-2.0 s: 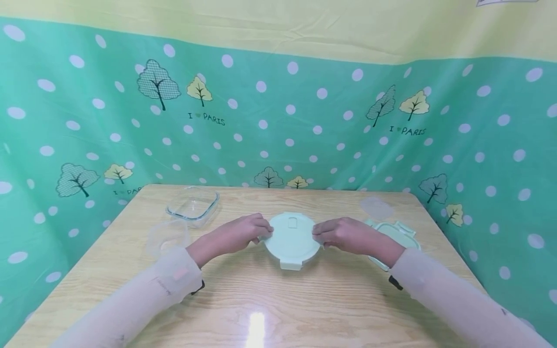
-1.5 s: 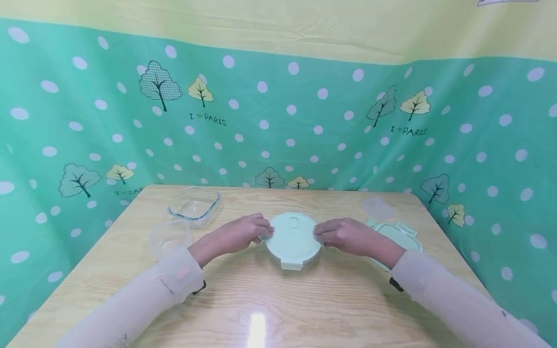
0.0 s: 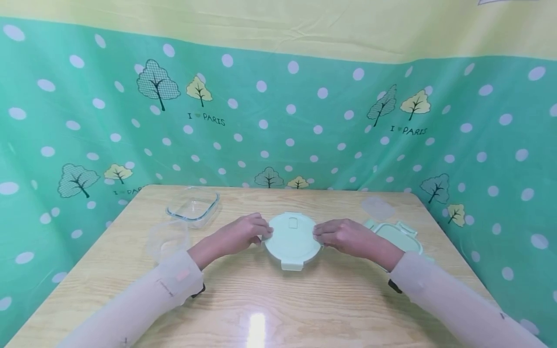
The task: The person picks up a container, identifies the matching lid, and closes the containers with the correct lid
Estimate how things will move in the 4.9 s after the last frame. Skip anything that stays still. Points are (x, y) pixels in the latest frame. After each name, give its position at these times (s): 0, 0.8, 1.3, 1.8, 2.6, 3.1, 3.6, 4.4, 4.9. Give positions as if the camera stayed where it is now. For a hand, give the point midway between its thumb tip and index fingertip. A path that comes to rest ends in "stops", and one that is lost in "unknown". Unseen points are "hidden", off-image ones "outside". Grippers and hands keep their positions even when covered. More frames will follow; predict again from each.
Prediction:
round glass container with mint green lid: (292, 239) (293, 239) (292, 238) (294, 236) (306, 221) (314, 213) (324, 207) (333, 197) (335, 195)
left hand: (263, 243) (265, 251) (274, 257) (277, 255) (290, 236) (300, 227) (311, 219) (321, 205) (324, 202)
right hand: (318, 245) (313, 254) (304, 261) (308, 257) (319, 238) (329, 230) (337, 222) (346, 211) (348, 208)

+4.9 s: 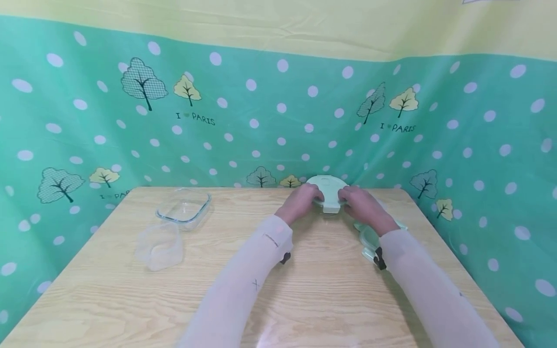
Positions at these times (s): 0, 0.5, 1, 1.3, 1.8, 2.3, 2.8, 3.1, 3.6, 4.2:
left hand: (316, 201) (311, 200) (285, 201) (261, 202) (230, 207) (202, 212) (184, 219) (171, 225) (155, 233) (147, 243)

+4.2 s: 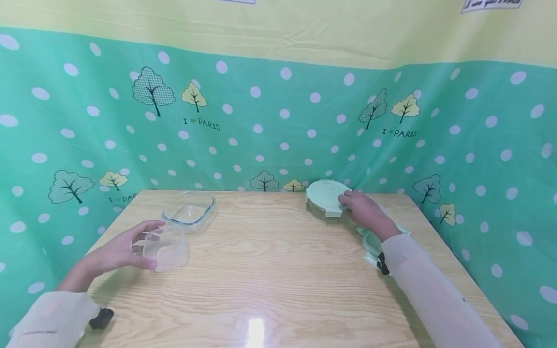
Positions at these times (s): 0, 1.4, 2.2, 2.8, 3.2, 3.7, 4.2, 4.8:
small clear plastic container: (165, 247) (186, 237) (211, 228) (223, 228) (232, 226) (247, 225) (264, 226) (282, 228)
left hand: (153, 243) (176, 230) (203, 224) (216, 221) (226, 220) (242, 219) (259, 223) (277, 225)

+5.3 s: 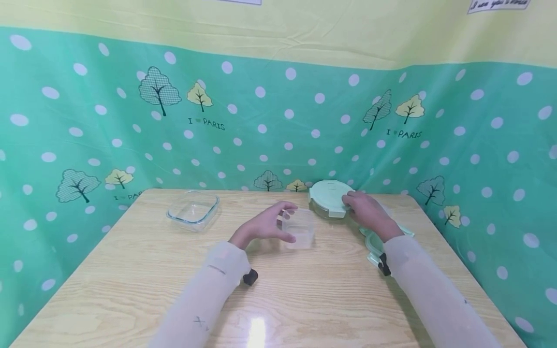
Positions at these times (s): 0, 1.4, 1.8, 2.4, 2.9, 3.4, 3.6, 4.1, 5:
right hand: (348, 211) (348, 211) (350, 207) (367, 221) (376, 225) (383, 211) stops

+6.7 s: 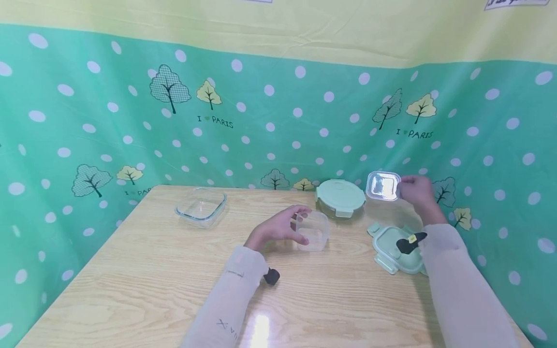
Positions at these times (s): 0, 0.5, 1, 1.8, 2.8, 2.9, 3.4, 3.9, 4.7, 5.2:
small clear plastic lid: (383, 186) (369, 181) (346, 183) (321, 193) (315, 196) (315, 195) (316, 195) (314, 195) (315, 207) (314, 213)
left hand: (307, 227) (307, 227) (307, 227) (306, 210) (299, 191) (299, 192) (300, 192) (296, 196) (294, 214) (294, 219)
right hand: (399, 184) (384, 177) (362, 179) (335, 187) (330, 190) (330, 189) (328, 192) (328, 198) (330, 214) (328, 221)

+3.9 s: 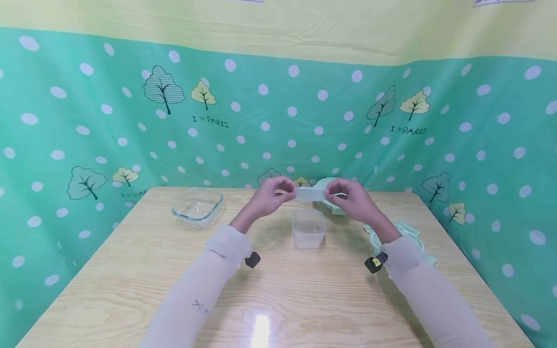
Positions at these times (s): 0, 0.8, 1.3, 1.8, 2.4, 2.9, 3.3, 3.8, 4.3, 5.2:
small clear plastic lid: (310, 193) (311, 205) (310, 211) (309, 216) (310, 219) stops
left hand: (292, 194) (291, 212) (290, 217) (290, 222) (290, 226) (290, 228) (292, 227) (292, 229) (291, 230) (299, 235)
right hand: (324, 196) (326, 212) (325, 219) (325, 226) (325, 229) (325, 230) (324, 230) (325, 230) (322, 235) (315, 237)

